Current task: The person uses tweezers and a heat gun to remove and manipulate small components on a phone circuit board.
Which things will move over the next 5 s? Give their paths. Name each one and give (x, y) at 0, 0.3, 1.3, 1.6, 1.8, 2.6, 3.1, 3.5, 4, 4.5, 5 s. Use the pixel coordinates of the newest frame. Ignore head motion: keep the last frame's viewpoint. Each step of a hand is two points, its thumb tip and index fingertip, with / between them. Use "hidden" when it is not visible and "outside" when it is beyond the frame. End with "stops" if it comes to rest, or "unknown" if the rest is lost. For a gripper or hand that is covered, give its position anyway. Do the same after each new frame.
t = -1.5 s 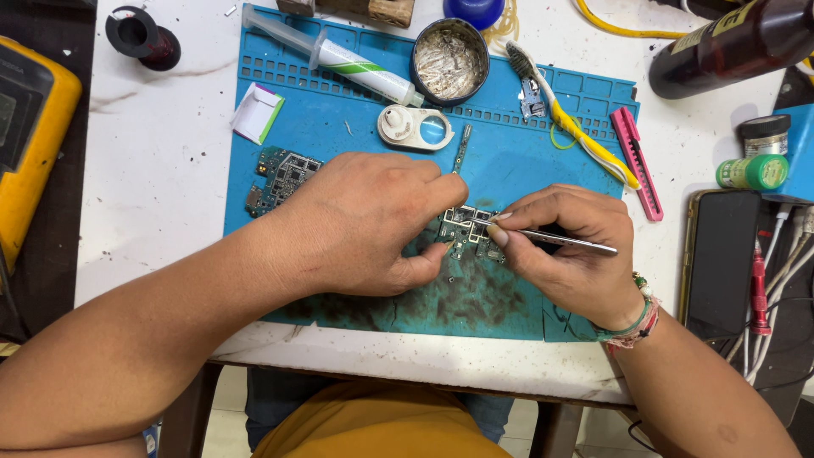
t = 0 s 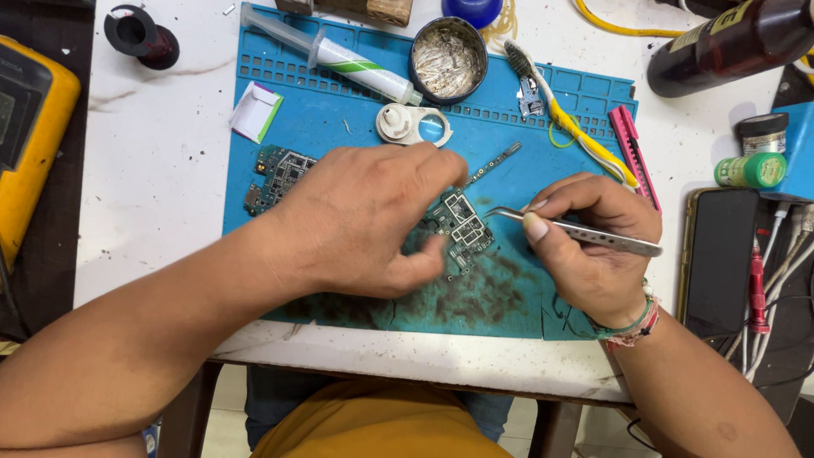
curved metal tweezers: (572, 230) (586, 219) (596, 200) (595, 202) (582, 242) (492, 383) (601, 393) (714, 304) (615, 198) (590, 241) (567, 255)
green phone circuit board with a long narrow arm: (462, 223) (457, 227) (476, 260) stops
black and yellow heat gun: hidden hidden hidden hidden outside (474, 363) (553, 384) (211, 355) (407, 132) (394, 154) (397, 162)
left hand: (441, 249)/(440, 190) (448, 274)/(442, 195) unknown
right hand: (533, 218)/(545, 213) (553, 207)/(562, 195) (561, 199)/(564, 165) (562, 202)/(563, 168) (547, 225)/(540, 197) (478, 380)/(463, 389) (558, 371)/(589, 398) (697, 300)/(694, 234) (574, 196)/(590, 174) (538, 240)/(547, 228) (520, 254)/(530, 246)

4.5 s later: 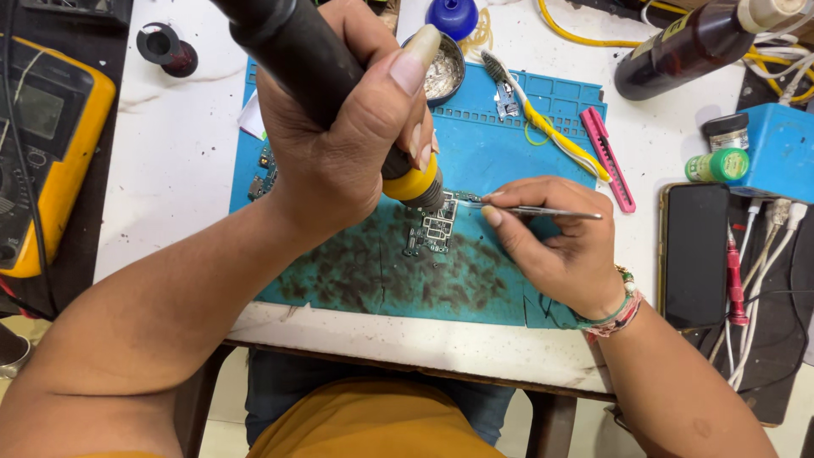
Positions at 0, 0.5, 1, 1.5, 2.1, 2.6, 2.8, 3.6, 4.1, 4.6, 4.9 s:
curved metal tweezers: (532, 210) (514, 223) (512, 222) (509, 223) (509, 224) (509, 223) (509, 223) (532, 203) (532, 212) (519, 222) (517, 222)
left hand: (411, 65)/(393, 101) (417, 64)/(400, 104) (420, 64)/(401, 106) (418, 71)/(404, 104) (416, 72)/(400, 106) (416, 71)/(404, 103) (417, 75)/(403, 106) (419, 73)/(403, 108) (418, 71)/(403, 107) (419, 72)/(401, 113) (418, 72)/(402, 116)
right hand: (491, 212)/(496, 201) (477, 225)/(483, 216) (475, 224)/(481, 215) (474, 225)/(481, 216) (475, 225)/(481, 216) (474, 224)/(479, 215) (475, 224)/(479, 215) (495, 200)/(505, 183) (505, 213)/(507, 196) (495, 227)/(492, 216) (494, 230)/(491, 216)

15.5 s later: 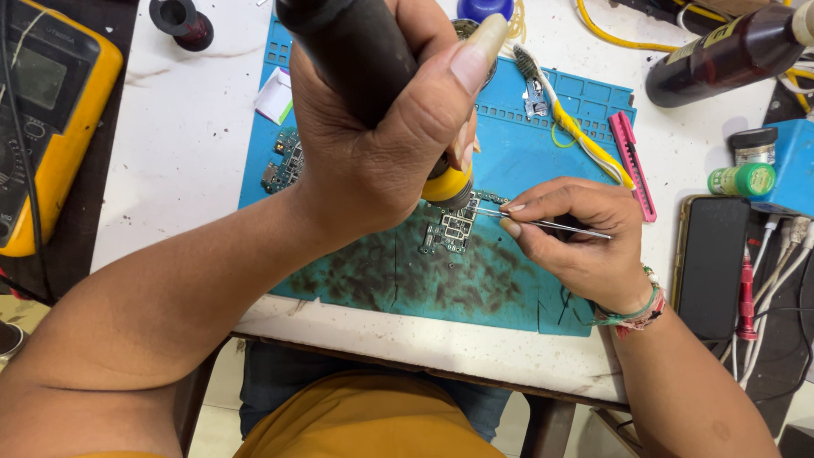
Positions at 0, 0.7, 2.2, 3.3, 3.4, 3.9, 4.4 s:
curved metal tweezers: (542, 223) (557, 207) (584, 200) (577, 207) (582, 203) (591, 200) (598, 193)
left hand: (472, 61)/(440, 106) (463, 46)/(437, 102) outside (361, 222)/(343, 191) (431, 166)/(416, 114) (450, 114)/(428, 69) (475, 127)/(462, 59)
right hand: (519, 229)/(515, 216) (527, 209)/(533, 198) (557, 194)/(566, 181) (551, 204)/(559, 189) (556, 201)/(564, 188) (576, 191)/(575, 176) (571, 184)/(581, 157)

